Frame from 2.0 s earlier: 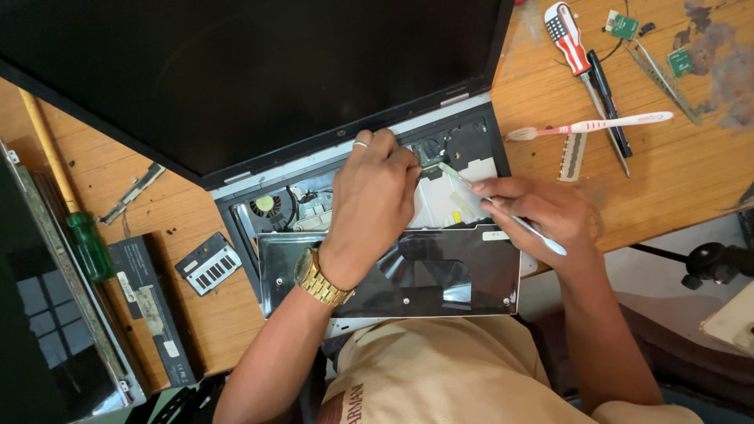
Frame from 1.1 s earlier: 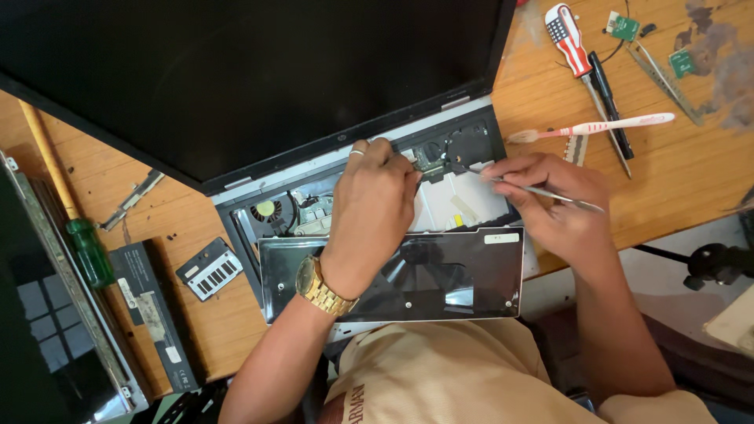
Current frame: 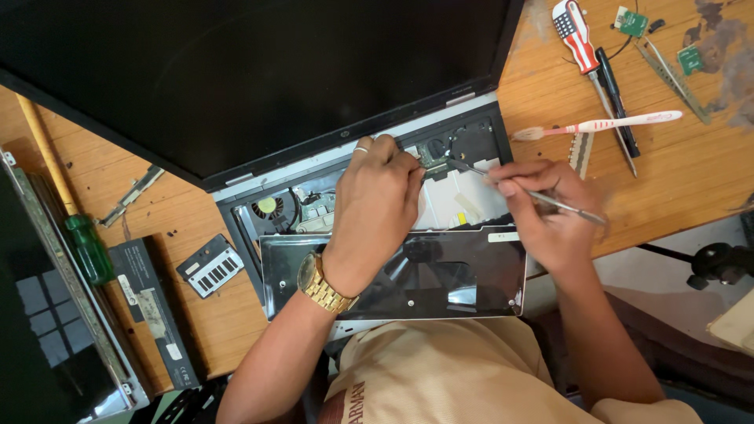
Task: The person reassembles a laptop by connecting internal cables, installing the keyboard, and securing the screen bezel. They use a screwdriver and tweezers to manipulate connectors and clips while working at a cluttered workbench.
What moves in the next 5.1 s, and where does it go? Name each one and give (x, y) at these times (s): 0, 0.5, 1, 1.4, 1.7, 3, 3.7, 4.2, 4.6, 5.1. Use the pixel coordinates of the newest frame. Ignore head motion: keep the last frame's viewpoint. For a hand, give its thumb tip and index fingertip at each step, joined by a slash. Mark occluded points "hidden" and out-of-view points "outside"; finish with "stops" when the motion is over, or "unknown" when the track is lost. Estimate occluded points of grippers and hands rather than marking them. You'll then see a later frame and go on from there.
thin metal spudger: (528, 192) (531, 179) (535, 188) (529, 192) (530, 186) (545, 190) (618, 179) (546, 124) stops
left hand: (420, 172)/(414, 173) (419, 172)/(414, 173) (419, 173)/(414, 171) (421, 174)/(413, 174) (420, 175)/(415, 172) (416, 172)/(414, 173) (418, 168)/(417, 166) (398, 299)/(382, 230) (389, 325)/(370, 246) (416, 234)/(403, 200)
right hand: (506, 181)/(521, 185) (513, 180)/(520, 176) (513, 182)/(526, 184) (506, 187)/(520, 192) (510, 181)/(521, 185) (525, 184)/(537, 186) (579, 152)/(585, 148) (468, 311)/(462, 238) (464, 285)/(454, 263) (448, 194)/(447, 182)

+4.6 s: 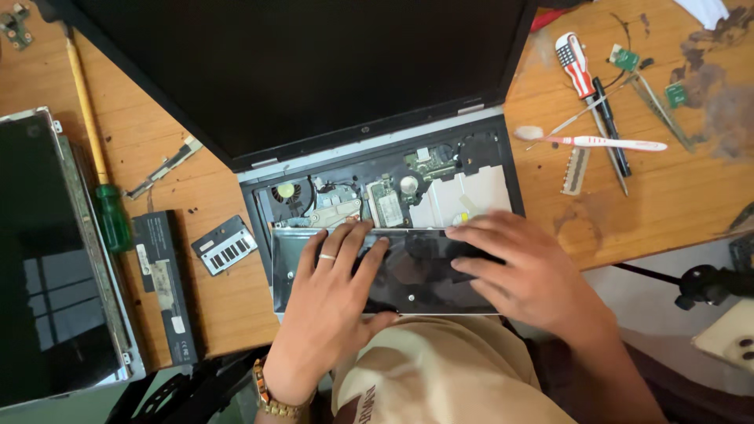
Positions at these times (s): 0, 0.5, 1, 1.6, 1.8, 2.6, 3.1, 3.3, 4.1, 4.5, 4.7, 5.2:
laptop keyboard with ribbon cable: (398, 271) (400, 275) (399, 268) (401, 252) stops
left hand: (393, 320)/(381, 240) (428, 231)/(417, 198) (437, 202)/(435, 191) (427, 191)/(429, 177) (421, 185)/(427, 171) (417, 187)/(420, 171) (417, 189)/(422, 174) (419, 189)/(422, 175) (416, 190)/(423, 175) (422, 191)/(426, 175) stops
right hand: (468, 286)/(460, 263) (459, 198)/(459, 187) (471, 195)/(462, 184) (452, 173)/(453, 165) (446, 174)/(452, 170) (451, 179)/(449, 169) (451, 179)/(448, 165) (450, 179)/(448, 165) (446, 189)/(445, 176) (449, 184)/(449, 175) stops

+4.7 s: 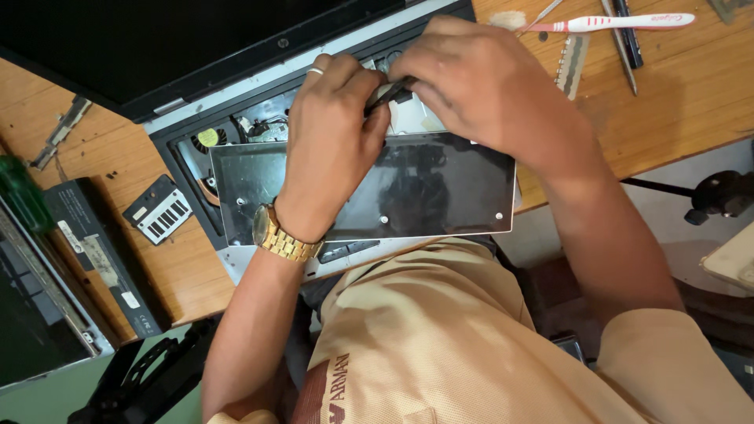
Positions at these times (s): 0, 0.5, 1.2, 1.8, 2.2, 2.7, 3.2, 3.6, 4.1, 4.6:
left hand: (381, 108)/(381, 86) (384, 105)/(377, 85) (382, 105)/(382, 84) (388, 109)/(387, 92) (388, 102)/(381, 92) (389, 104)/(383, 86) (391, 113)/(387, 92) (390, 109)/(388, 97) (411, 127)/(391, 98) (410, 134)/(395, 92)
right hand: (412, 90)/(408, 74) (410, 93)/(415, 78) (412, 84)/(415, 73) (419, 90)/(433, 74) (445, 66)/(434, 42) (453, 105)/(428, 91) (455, 108)/(427, 86) (453, 125)/(421, 90) (468, 90)/(445, 70) (424, 69)/(439, 46)

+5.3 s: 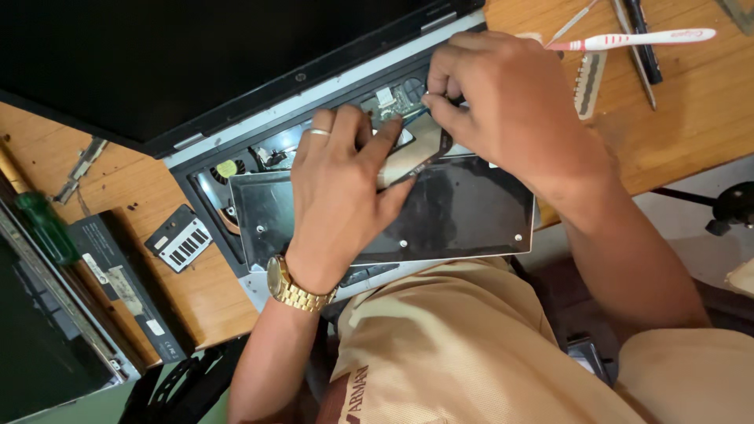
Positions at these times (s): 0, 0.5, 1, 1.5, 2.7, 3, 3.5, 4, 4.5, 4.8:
thin metal spudger: (574, 21) (574, 21) (574, 21) (574, 21) (559, 36) (571, 43) (481, 85) (537, 160) (494, 182) (489, 179)
left hand: (407, 186)/(400, 124) (395, 164)/(400, 125) (385, 149)/(388, 125) (380, 149)/(382, 124) (455, 240)/(427, 204) (426, 184)/(399, 158) (428, 184)/(391, 124) stops
right hand: (431, 101)/(445, 94) (447, 118)/(419, 102) (453, 187)/(437, 177) (437, 119)/(424, 115) (594, 55)/(579, 36) (589, 50)/(584, 44) (496, 143)/(487, 128) (533, 155)/(536, 159) (470, 198)/(475, 171) (467, 189)/(470, 168)

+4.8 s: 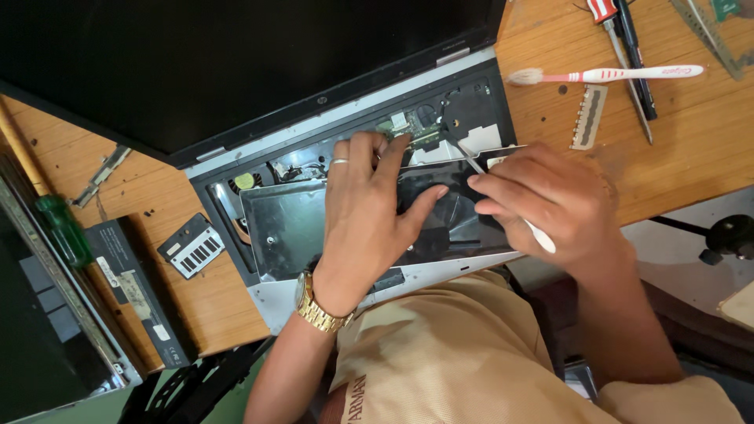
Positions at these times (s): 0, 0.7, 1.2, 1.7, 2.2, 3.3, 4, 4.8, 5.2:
thin metal spudger: (498, 193) (503, 191) (506, 194) (574, 105) (544, 75) stops
left hand: (439, 196)/(406, 137) (440, 192)/(403, 135) (439, 184)/(400, 136) (435, 186)/(400, 134) (439, 235)/(426, 177) (425, 166)/(416, 148) (405, 141)/(407, 132) (404, 143)/(405, 127) (416, 146)/(413, 123)
right hand: (476, 202)/(481, 183) (477, 211)/(483, 181) (485, 213)/(488, 187) (570, 123)/(559, 99) (483, 257)/(476, 222) (450, 143)/(437, 127) (439, 143)/(440, 130) (436, 145)/(432, 129) (435, 138)/(431, 120)

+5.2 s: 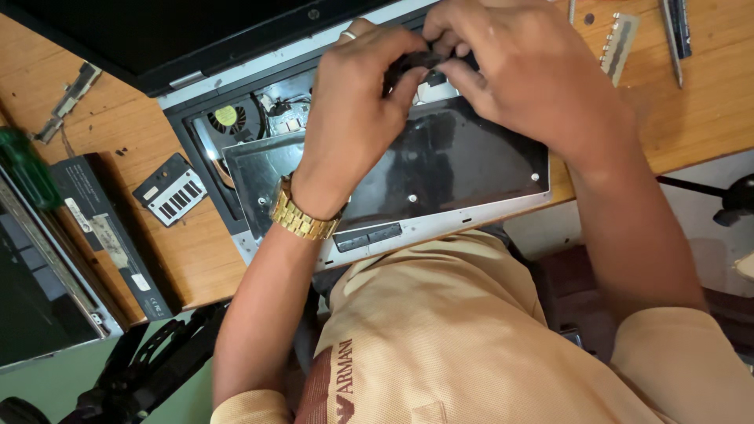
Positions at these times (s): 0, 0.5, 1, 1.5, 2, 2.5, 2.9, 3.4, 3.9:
left hand: (422, 75)/(420, 44) (418, 63)/(424, 52) (418, 67)/(420, 42) (416, 81)/(417, 40) (412, 83)/(412, 46) (419, 83)/(424, 31) (423, 86)/(421, 28) (428, 99)/(415, 39) (427, 111)/(402, 37)
right hand: (445, 63)/(442, 34) (469, 46)/(458, 17) (453, 60)/outside (443, 65)/(432, 22) (477, 39)/(457, 1) (475, 72)/(453, 63) (476, 85)/(454, 63) (475, 89)/(447, 57) (472, 85)/(439, 53)

